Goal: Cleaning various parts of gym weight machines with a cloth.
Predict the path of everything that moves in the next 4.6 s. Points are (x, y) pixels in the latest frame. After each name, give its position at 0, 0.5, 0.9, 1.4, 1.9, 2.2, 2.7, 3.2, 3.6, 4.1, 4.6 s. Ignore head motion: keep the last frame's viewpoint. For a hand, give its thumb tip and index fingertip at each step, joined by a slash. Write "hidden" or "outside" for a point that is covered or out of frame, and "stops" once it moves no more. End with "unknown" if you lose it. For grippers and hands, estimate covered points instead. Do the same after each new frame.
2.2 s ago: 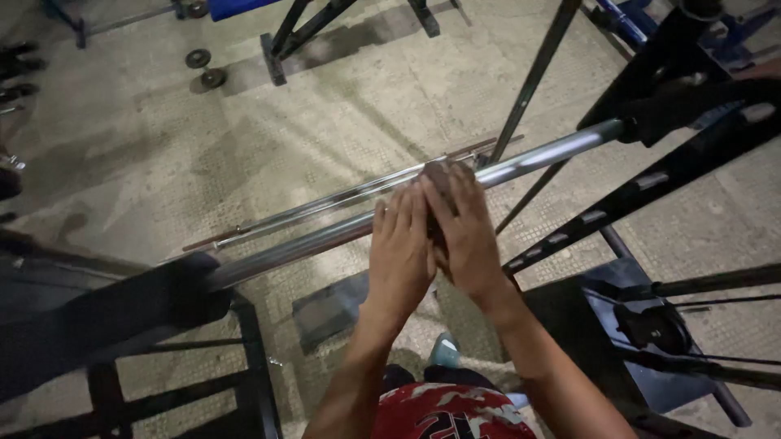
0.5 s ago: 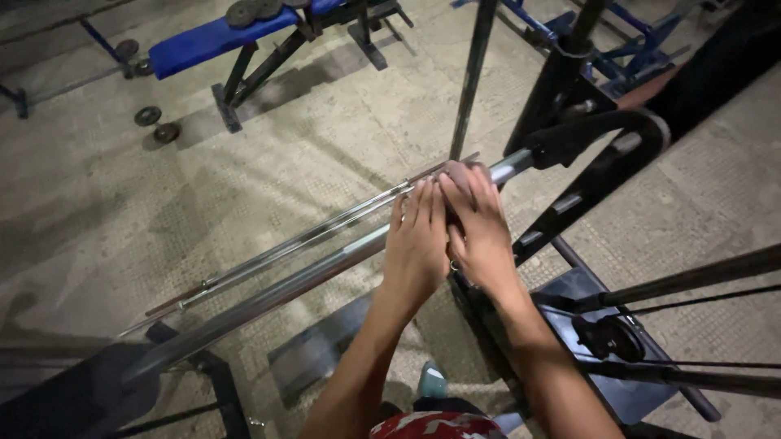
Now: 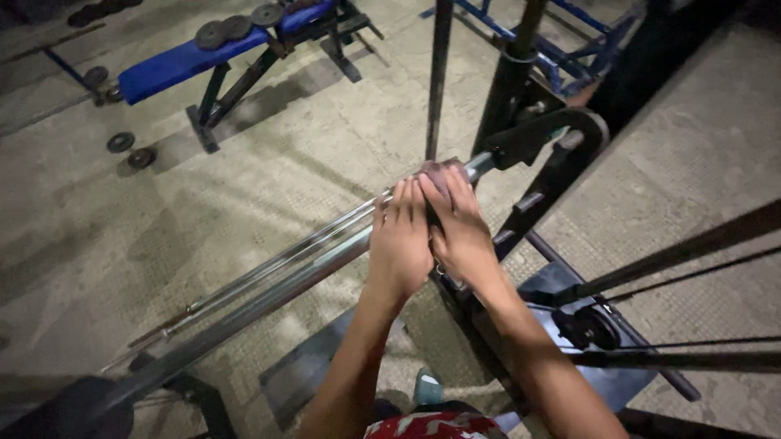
grey-brown cleaning cloth: (442, 180) (457, 161) (465, 149) (462, 153) (523, 117) (518, 112) (520, 115) (504, 116) (582, 74) (622, 37) (604, 48)
left hand: (428, 225)/(415, 181) (447, 225)/(440, 175) (454, 205)/(445, 149) (453, 198)/(449, 149) (487, 172)/(509, 122) (501, 159)/(513, 115) (497, 154)/(513, 110) (500, 140)/(493, 99) (561, 108)/(569, 83) (589, 91)/(614, 44) (578, 103)/(594, 53)
right hand: (435, 225)/(424, 178) (455, 203)/(444, 159) (465, 187)/(452, 142) (463, 188)/(469, 143) (506, 150)/(519, 121) (505, 155)/(520, 121) (506, 162)/(517, 121) (495, 170)/(501, 123) (551, 145)/(594, 83) (580, 117)/(626, 45) (568, 129)/(600, 63)

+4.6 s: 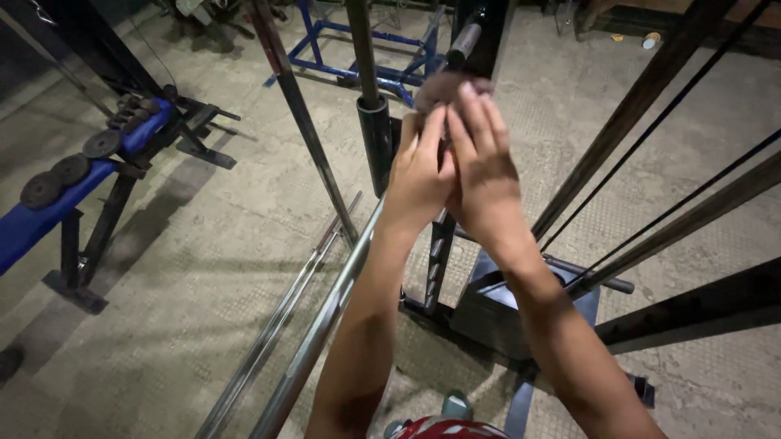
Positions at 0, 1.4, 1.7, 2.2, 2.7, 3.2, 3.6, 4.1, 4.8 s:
grey-brown cleaning cloth: (449, 95) (440, 181) (446, 179) (430, 210) (437, 212) (423, 230) (420, 252) (435, 272) (438, 259)
left hand: (450, 142)/(444, 101) (448, 205)/(441, 185) (452, 197)/(447, 182) (441, 226)/(423, 227) (438, 226)/(423, 200) (425, 255)/(414, 231) (414, 272)/(416, 247) (427, 260)/(424, 243) (435, 243)/(428, 229)
right hand: (452, 161)/(453, 109) (459, 209)/(457, 177) (461, 201)/(461, 177) (449, 229)/(441, 210) (448, 236)/(448, 215) (435, 255)/(436, 230) (433, 265)/(435, 251) (440, 253)/(441, 232) (450, 240)/(453, 237)

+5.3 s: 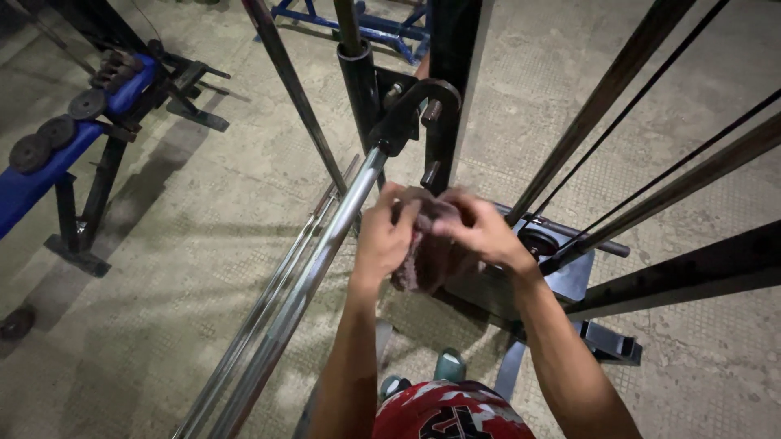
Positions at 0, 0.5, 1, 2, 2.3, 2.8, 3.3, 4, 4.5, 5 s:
grey-brown cleaning cloth: (430, 244) (434, 234) (475, 259) (456, 237) (449, 232) (441, 231) (431, 236) (449, 209) (441, 235) (431, 228)
left hand: (415, 202)/(414, 197) (392, 193)/(390, 199) (459, 283)/(467, 253) (408, 224)/(404, 214) (424, 241)/(409, 186) (406, 234)/(363, 183) (400, 230)/(380, 185) (432, 220)/(434, 218) (444, 245)/(424, 196) (408, 212)/(397, 182)
right hand: (437, 228)/(439, 208) (473, 232)/(463, 222) (498, 239)/(472, 222) (510, 214)/(493, 201) (513, 230)/(495, 205) (495, 223)/(494, 215) (485, 227)/(483, 223) (454, 237)/(472, 196) (452, 222)/(442, 215) (476, 204)/(461, 188)

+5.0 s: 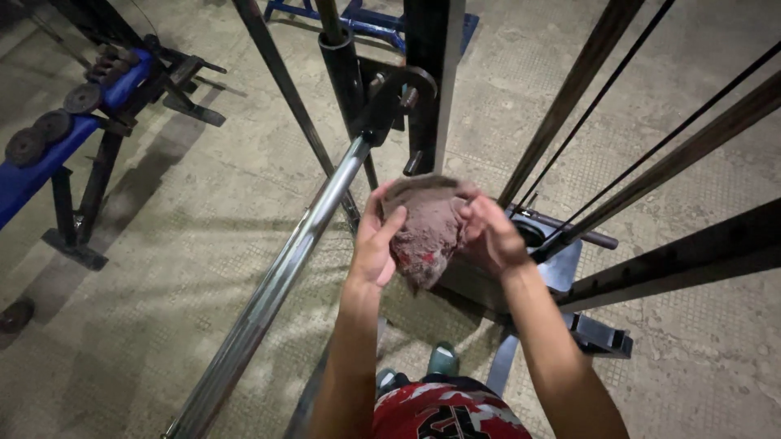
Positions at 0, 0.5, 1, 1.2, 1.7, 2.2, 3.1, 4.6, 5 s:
grey-brown cleaning cloth: (428, 228) (434, 226) (431, 157) (431, 141) (436, 148) (450, 166) (451, 211) (432, 202) (415, 220)
left hand: (405, 212)/(394, 181) (417, 246)/(413, 221) (413, 165)/(396, 162) (425, 162)/(417, 142) (420, 162)/(420, 145) (418, 187)/(395, 174) (411, 231)/(399, 218) (419, 193)/(408, 178) (408, 213)/(404, 210)
right hand: (474, 204)/(458, 188) (438, 242)/(442, 215) (438, 160)/(458, 143) (433, 153)/(452, 130) (448, 154)/(460, 141) (468, 160)/(478, 143) (470, 216)/(464, 211) (440, 194)/(451, 190) (425, 221)/(431, 214)

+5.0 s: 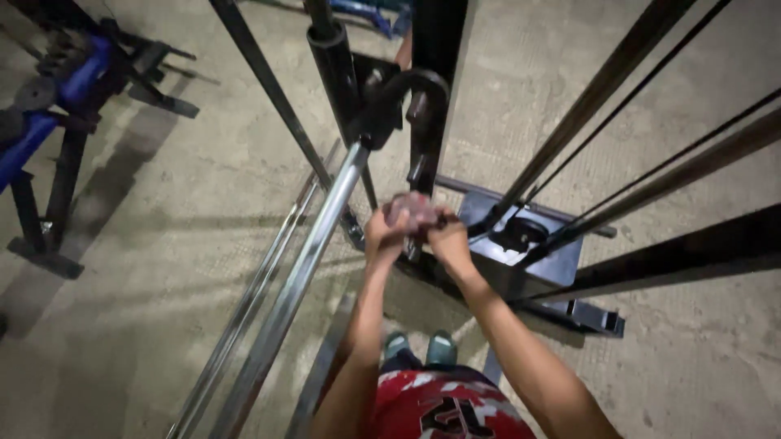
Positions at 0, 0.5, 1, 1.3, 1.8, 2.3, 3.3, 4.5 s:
grey-brown cleaning cloth: (414, 212) (432, 202) (436, 207) (438, 205) (438, 216) (443, 236) (477, 222) (474, 217)
left hand: (406, 206)/(401, 202) (416, 210)/(411, 193) (414, 212)/(410, 201) (421, 217)/(421, 199) (430, 229)/(430, 210) (434, 237)/(434, 223) (470, 235)/(483, 214) (478, 228)/(482, 205)
right hand: (424, 213)/(429, 204) (434, 203)/(445, 194) (433, 206)/(444, 198) (438, 206)/(449, 203) (440, 212)/(448, 208) (446, 240)/(452, 235) (465, 252)/(479, 228) (459, 258)/(474, 229)

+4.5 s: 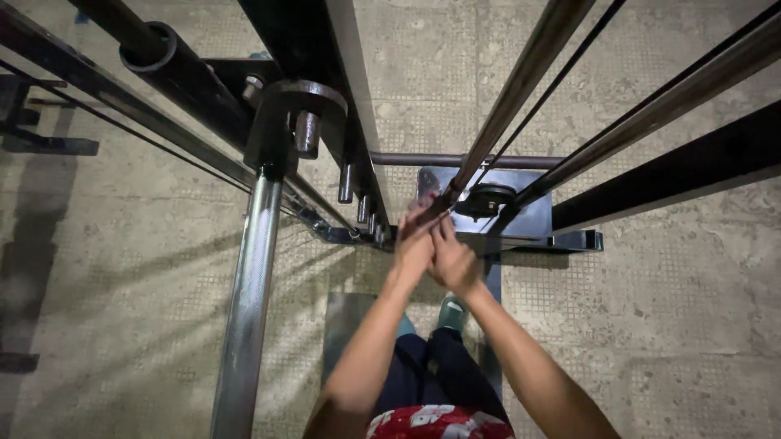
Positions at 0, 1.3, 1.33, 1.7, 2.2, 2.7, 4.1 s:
grey-brown cleaning cloth: (430, 211) (517, 213) (519, 214) (481, 217) (545, 217) (502, 220) (519, 187)
left hand: (437, 222)/(434, 196) (520, 227)/(524, 203) (522, 227)/(526, 204) (476, 234)/(473, 216) (542, 239)/(537, 219) (502, 241)/(499, 223) (524, 200)/(519, 193)
right hand: (427, 257)/(433, 222) (521, 235)/(527, 211) (523, 235)/(530, 210) (487, 248)/(487, 219) (544, 242)/(549, 220) (511, 253)/(508, 229) (523, 222)/(531, 198)

